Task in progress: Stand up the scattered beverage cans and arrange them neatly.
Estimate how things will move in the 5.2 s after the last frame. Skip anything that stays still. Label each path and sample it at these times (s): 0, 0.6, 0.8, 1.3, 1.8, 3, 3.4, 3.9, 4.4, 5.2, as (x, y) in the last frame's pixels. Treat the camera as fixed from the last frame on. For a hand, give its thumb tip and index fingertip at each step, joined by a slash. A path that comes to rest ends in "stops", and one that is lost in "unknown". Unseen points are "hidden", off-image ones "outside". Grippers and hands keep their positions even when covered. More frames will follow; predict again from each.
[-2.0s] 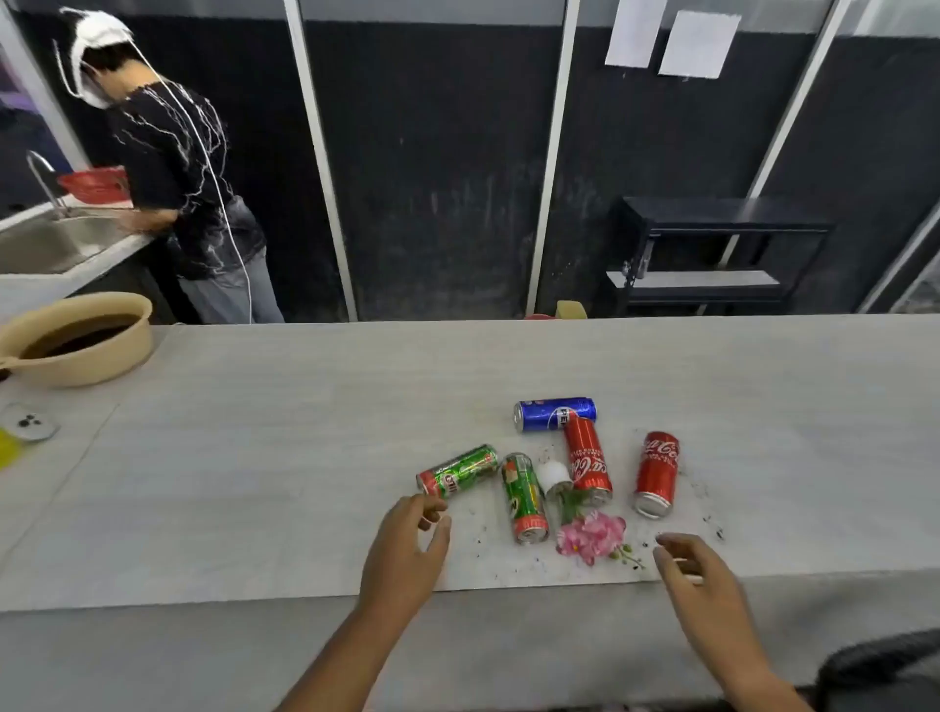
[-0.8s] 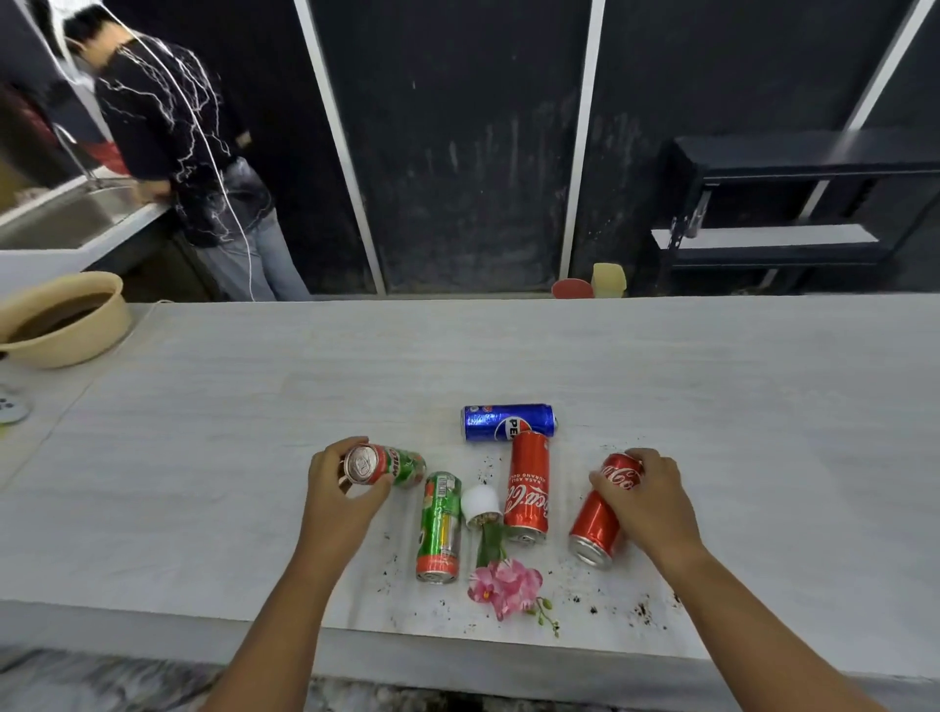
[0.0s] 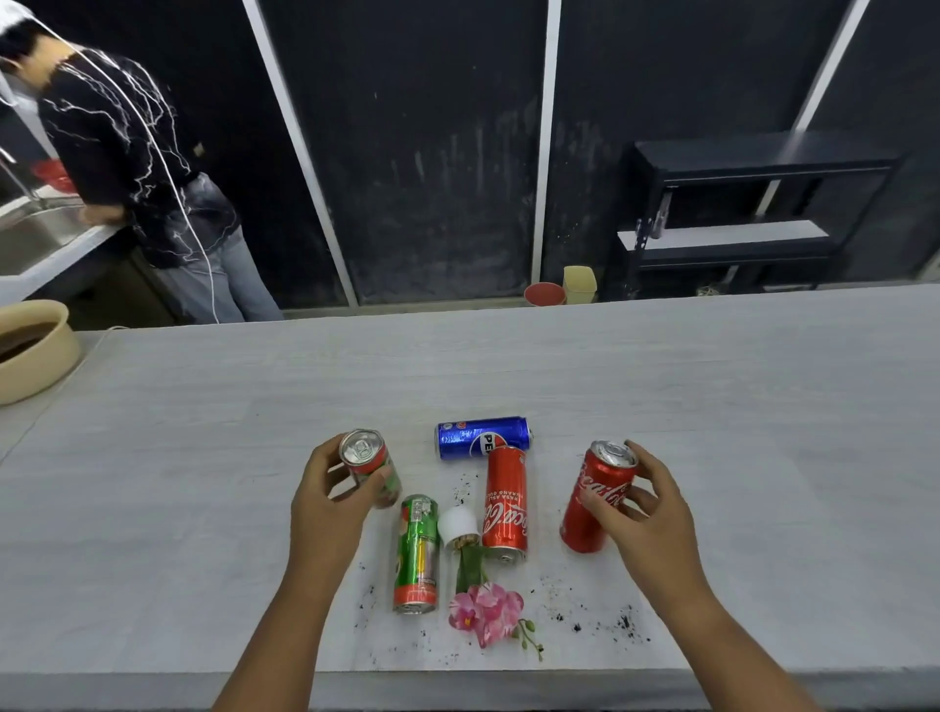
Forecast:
green Milo can: (370, 465) (659, 425) (723, 429) (762, 418) stops
red Coca-Cola can: (596, 496) (796, 437) (824, 428) (826, 420) stops
green Milo can: (417, 553) (417, 553) (417, 553) (417, 553) (417, 553) (420, 545) (401, 516) (406, 514) (402, 506) (416, 498)
red Coca-Cola can: (505, 504) (505, 504) (505, 504) (505, 504) (505, 504) (508, 493) (525, 489) (538, 481) (524, 479) (518, 465)
left hand: (383, 475)/(354, 437) (679, 440)/(659, 402) (745, 445)/(721, 409) (784, 444)/(752, 405) (648, 446)/(629, 410) (434, 547)/(399, 513) (412, 540)/(374, 500) (414, 533)/(384, 493) (429, 513)/(378, 458) (443, 515)/(410, 477)
right hand: (585, 500)/(625, 443) (779, 442)/(834, 407) (806, 428)/(861, 398) (801, 443)/(839, 415) (747, 494)/(795, 471) (495, 521)/(522, 470) (517, 521)/(545, 468) (522, 498)/(553, 446) (511, 495)/(541, 452) (501, 484)/(523, 435)

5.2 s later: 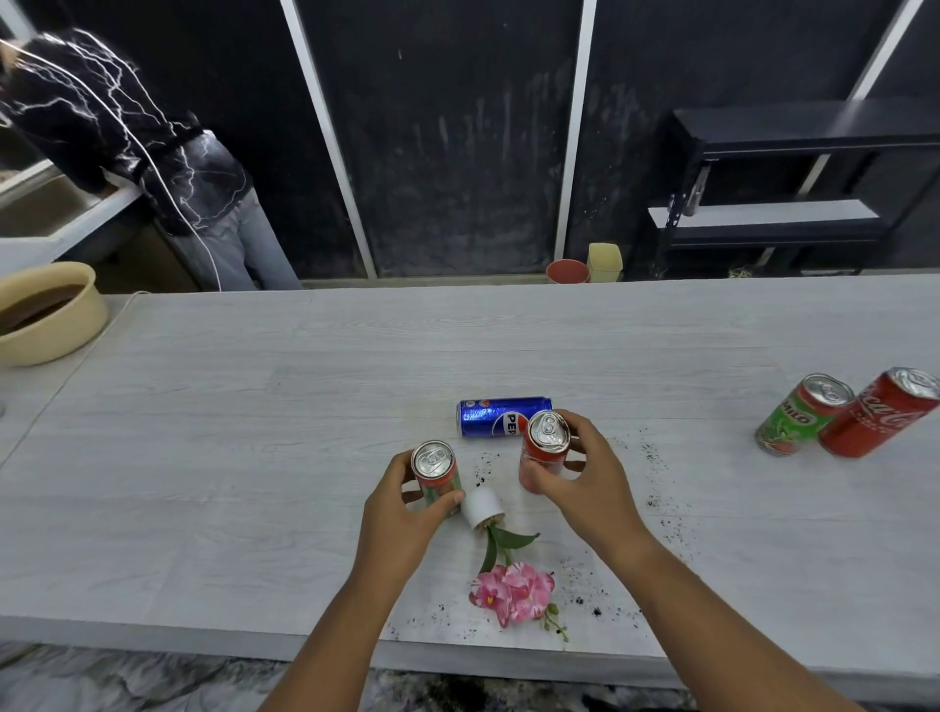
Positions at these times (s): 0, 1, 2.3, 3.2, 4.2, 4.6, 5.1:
green Milo can: (438, 476) (789, 447) (840, 471) stops
red Coca-Cola can: (543, 448) (911, 487) (922, 475) stops
blue Pepsi can: (504, 417) (504, 417) (513, 413) (599, 424) outside (928, 529) (925, 538)
left hand: (465, 494)/(432, 455) (815, 482)/(789, 432) (573, 419)/(559, 386) (621, 437)/(609, 391) (621, 487)/(605, 456) (614, 491)/(598, 464) (614, 491)/(598, 457)
right hand: (526, 466)/(550, 418) (901, 484)/outside (761, 546)/(783, 525) (743, 542)/(763, 521) (920, 549)/outside (889, 551)/outside (830, 583)/(912, 583)

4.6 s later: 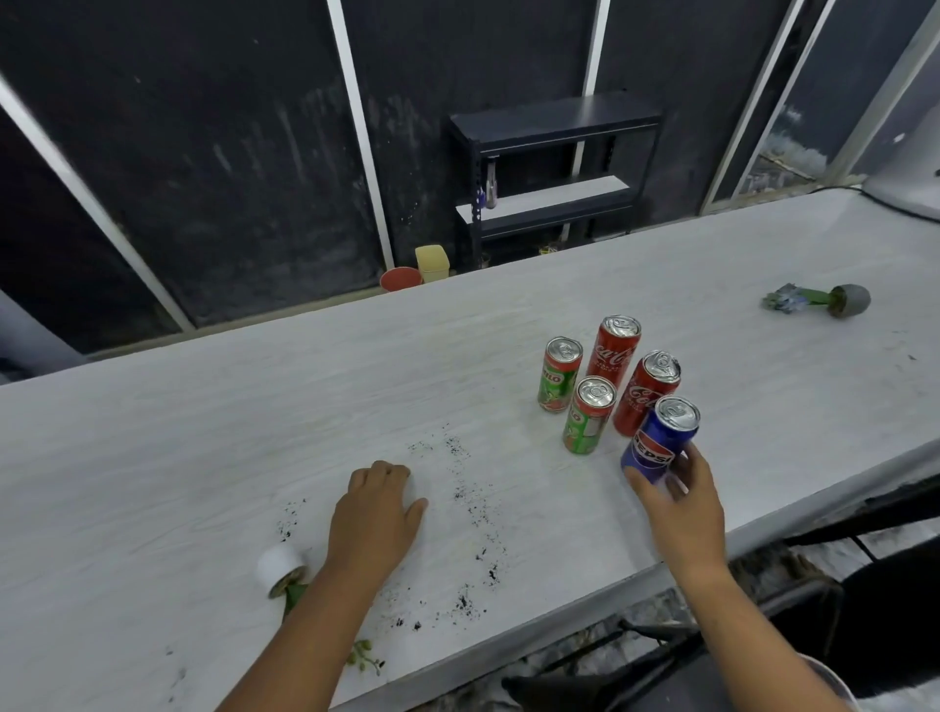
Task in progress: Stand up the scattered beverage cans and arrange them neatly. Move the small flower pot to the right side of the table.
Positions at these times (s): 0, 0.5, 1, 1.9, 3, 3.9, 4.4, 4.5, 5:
small white pot with pink flower: (288, 580) (288, 580) (288, 580) (259, 591) (298, 479) (489, 357) (487, 370) stops
left hand: (420, 497)/(405, 475) (420, 497)/(405, 468) (236, 493)/(229, 474) (203, 523)/(197, 490) (207, 522)/(199, 491) (208, 524)/(200, 491) (208, 521)/(200, 490) (208, 523)/(201, 491) (230, 550)/(217, 519)
right hand: (628, 471)/(670, 438) (599, 513)/(654, 487) (458, 532)/(475, 495) (278, 545)/(275, 525) (330, 498)/(323, 478) (475, 388)/(491, 376) (484, 416)/(512, 389) (487, 436)/(510, 407) (497, 538)/(517, 507)

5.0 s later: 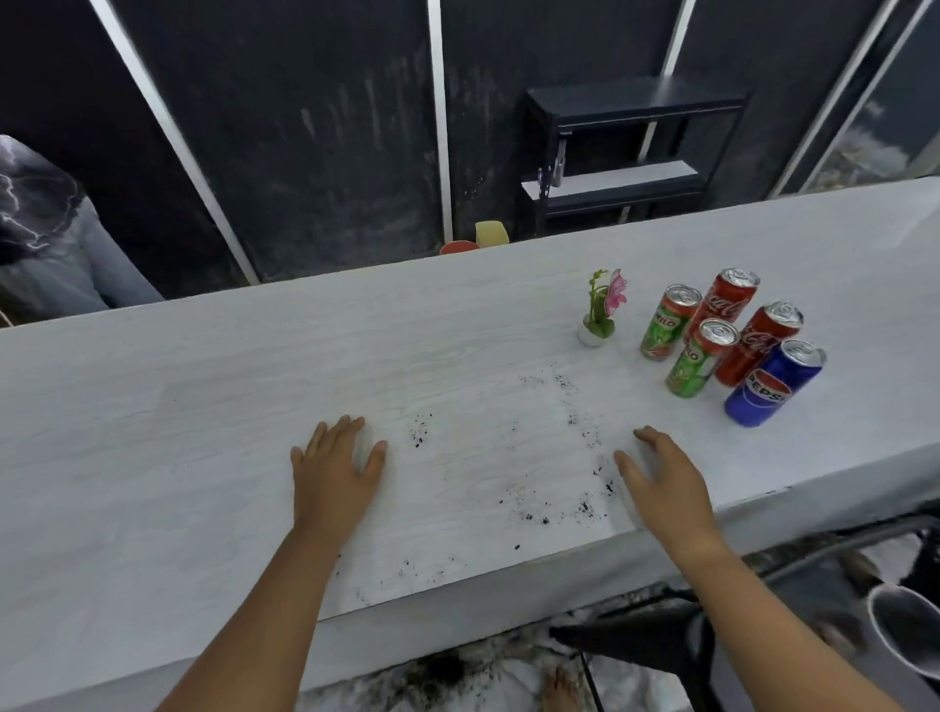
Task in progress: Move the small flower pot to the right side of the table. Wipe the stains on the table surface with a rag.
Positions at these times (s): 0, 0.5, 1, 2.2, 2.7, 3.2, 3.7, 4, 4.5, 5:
brown rag: hidden outside outside (797, 664) (577, 452) (502, 350) (487, 361) (509, 389) (523, 352) (524, 390)
left hand: (377, 444)/(359, 421) (621, 485)/(618, 451) (883, 702)/(888, 674) (785, 635)/(779, 605) (536, 430)/(531, 418) (474, 337)/(469, 330) (371, 366)/(369, 354) stops
right hand: (619, 455)/(635, 433) (764, 564)/(781, 541) outside (901, 700)/(907, 691) (612, 423)/(613, 419) (530, 320)/(527, 315) (489, 344)/(478, 331) (513, 371)/(502, 360) (522, 322)/(512, 316) (530, 375)/(519, 365)

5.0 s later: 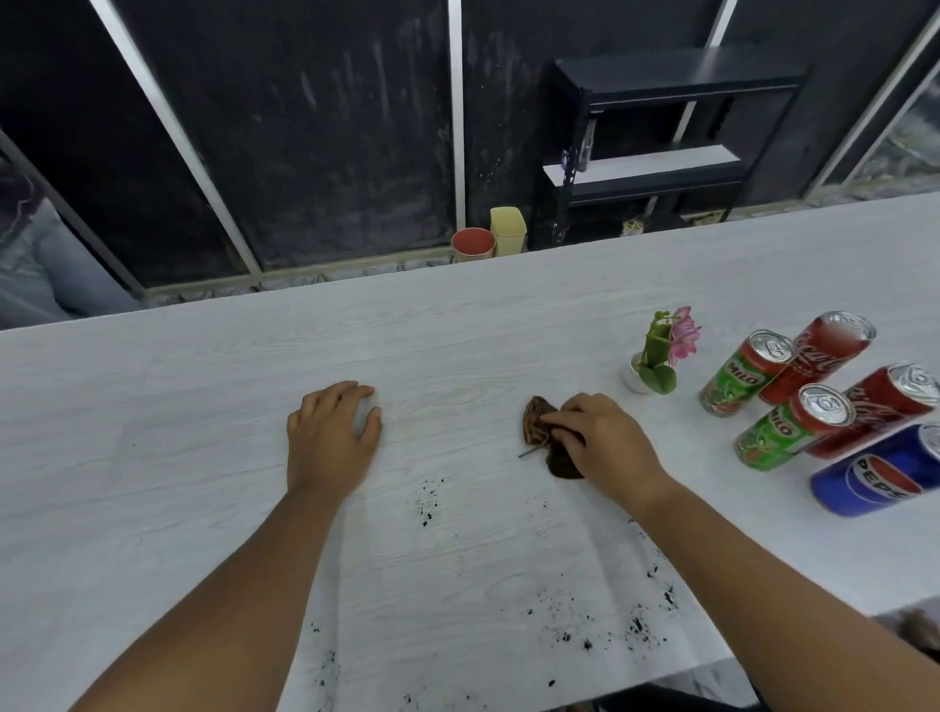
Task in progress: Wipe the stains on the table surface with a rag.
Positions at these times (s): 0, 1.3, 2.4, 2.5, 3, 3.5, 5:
brown rag: (551, 435) (687, 514) (600, 603) (566, 609) (615, 591) (531, 612) (447, 560)
left hand: (371, 412)/(368, 396) (353, 488)/(357, 459) (224, 614)/(254, 572) (221, 615)/(252, 571) (229, 614)/(254, 574) (235, 608)/(254, 570) (238, 610)/(253, 568)
right hand: (566, 432)/(552, 418) (690, 508)/(684, 494) (603, 596)/(606, 573) (566, 602)/(569, 578) (619, 578)/(621, 559) (550, 573)/(552, 552) (447, 554)/(444, 527)

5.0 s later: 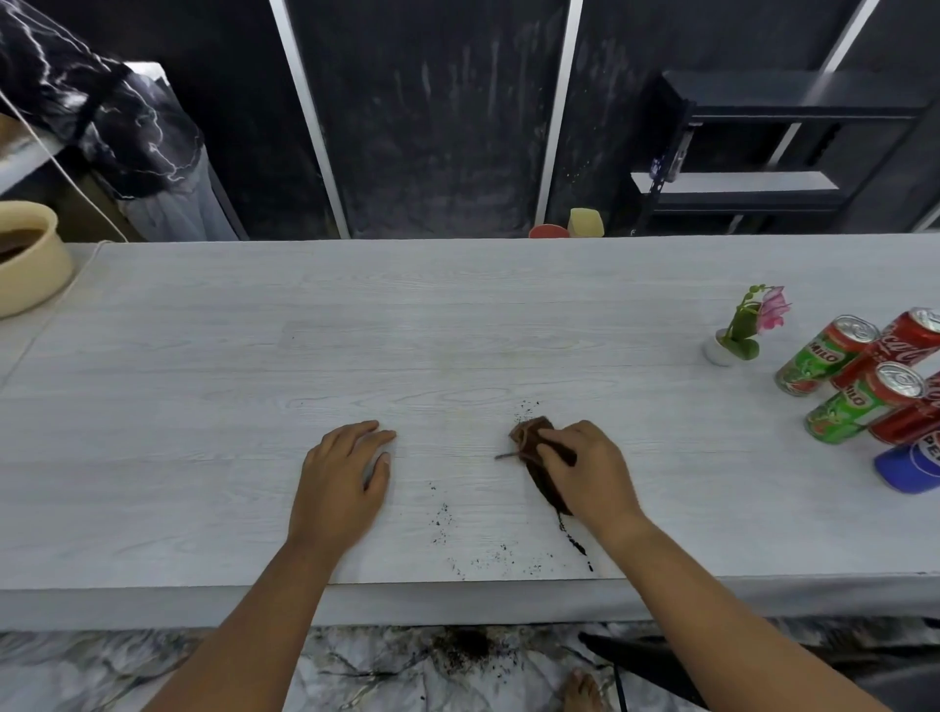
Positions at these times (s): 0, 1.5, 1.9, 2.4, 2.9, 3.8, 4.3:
brown rag: (540, 458) (441, 439) (444, 526) (627, 510) (572, 527) (423, 476) (426, 559)
left hand: (379, 459)/(388, 436) (380, 454)/(378, 412) (379, 456)/(374, 418) (358, 504)/(353, 460) (359, 506)/(354, 462) (339, 496)/(335, 461) (340, 495)/(336, 460)
right hand: (544, 450)/(542, 432) (451, 451)/(441, 432) (464, 521)/(449, 504) (632, 496)/(625, 481) (573, 522)/(573, 502) (437, 478)/(425, 463) (444, 570)/(428, 550)

